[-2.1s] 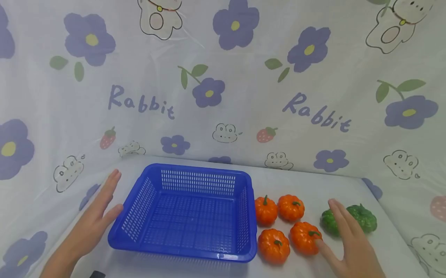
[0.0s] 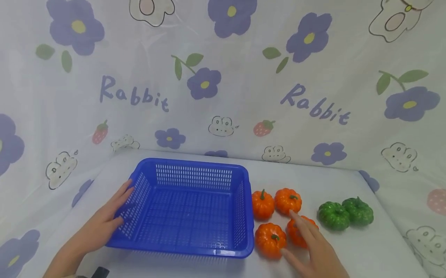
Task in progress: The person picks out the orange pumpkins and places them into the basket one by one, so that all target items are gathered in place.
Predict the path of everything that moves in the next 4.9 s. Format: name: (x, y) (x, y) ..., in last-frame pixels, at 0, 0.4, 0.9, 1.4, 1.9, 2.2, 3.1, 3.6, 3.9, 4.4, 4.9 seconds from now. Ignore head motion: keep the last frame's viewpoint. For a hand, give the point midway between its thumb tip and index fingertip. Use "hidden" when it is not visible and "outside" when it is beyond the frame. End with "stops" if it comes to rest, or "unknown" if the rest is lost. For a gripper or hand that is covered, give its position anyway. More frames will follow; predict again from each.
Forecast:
small orange pumpkin: (270, 240) (270, 240) (270, 240) (270, 240) (270, 240) (270, 239) (277, 226) (279, 221) (280, 218) (280, 211) (275, 205)
right hand: (280, 220) (276, 223) (272, 226) (271, 230) (269, 229) (270, 229) (279, 218) (280, 214) (280, 212) (280, 204) (275, 198)

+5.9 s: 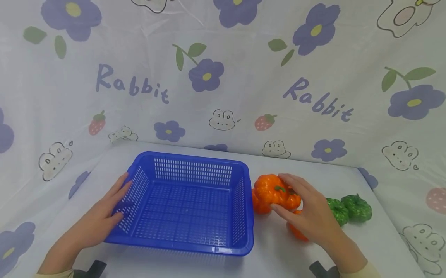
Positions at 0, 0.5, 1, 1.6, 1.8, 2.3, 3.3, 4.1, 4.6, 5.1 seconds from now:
small orange pumpkin: (270, 191) (267, 187) (263, 183) (259, 179) (257, 177) (255, 172) (248, 169) (243, 167) (238, 168) (230, 172)
right hand: (273, 186) (270, 183) (267, 179) (263, 175) (261, 173) (258, 168) (252, 166) (248, 164) (241, 165) (235, 169)

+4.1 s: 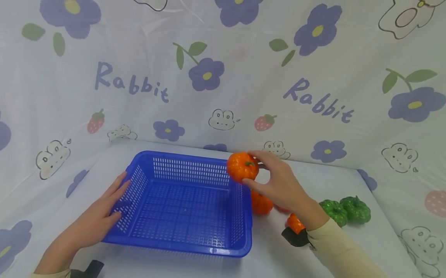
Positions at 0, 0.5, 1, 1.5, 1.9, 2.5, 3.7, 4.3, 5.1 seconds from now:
small orange pumpkin: (242, 168) (237, 168) (229, 172) (224, 175) (220, 179) (219, 182) (216, 190) stops
right hand: (247, 164) (240, 165) (234, 169) (229, 171) (226, 174) (224, 178) (221, 186) (220, 185) (222, 176)

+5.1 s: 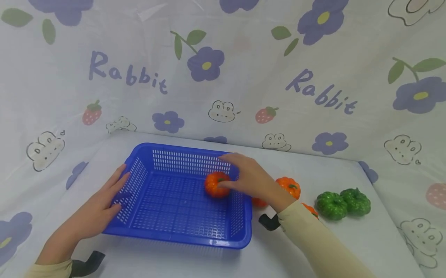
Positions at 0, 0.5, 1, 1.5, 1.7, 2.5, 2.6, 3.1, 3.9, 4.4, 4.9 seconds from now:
right hand: (223, 169) (234, 162) (248, 161) (268, 165) (275, 167) (299, 179) (301, 181) (313, 188) (316, 197) (310, 202) (303, 206)

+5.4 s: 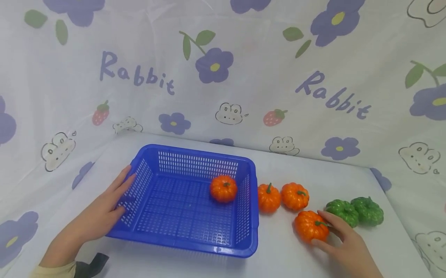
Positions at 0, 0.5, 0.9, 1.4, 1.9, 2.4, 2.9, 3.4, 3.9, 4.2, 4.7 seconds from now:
small orange pumpkin: (311, 228) (313, 227) (318, 222) (321, 216) (322, 211) (318, 207) (316, 204) (313, 199) (302, 194) (297, 192) (291, 191)
right hand: (308, 218) (310, 218) (313, 213) (316, 207) (317, 202) (313, 198) (312, 194) (310, 190) (301, 186) (296, 185) (291, 183)

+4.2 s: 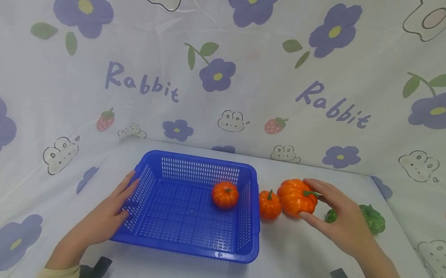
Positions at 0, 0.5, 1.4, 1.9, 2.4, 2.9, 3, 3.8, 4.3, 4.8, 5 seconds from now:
small orange pumpkin: (297, 198) (291, 197) (280, 196) (275, 198) (270, 199) (262, 201) (260, 201) (250, 204) (241, 209) (232, 216) (231, 216)
right hand: (296, 192) (291, 189) (282, 189) (277, 189) (272, 191) (264, 193) (262, 193) (253, 197) (245, 202) (237, 206) (235, 207)

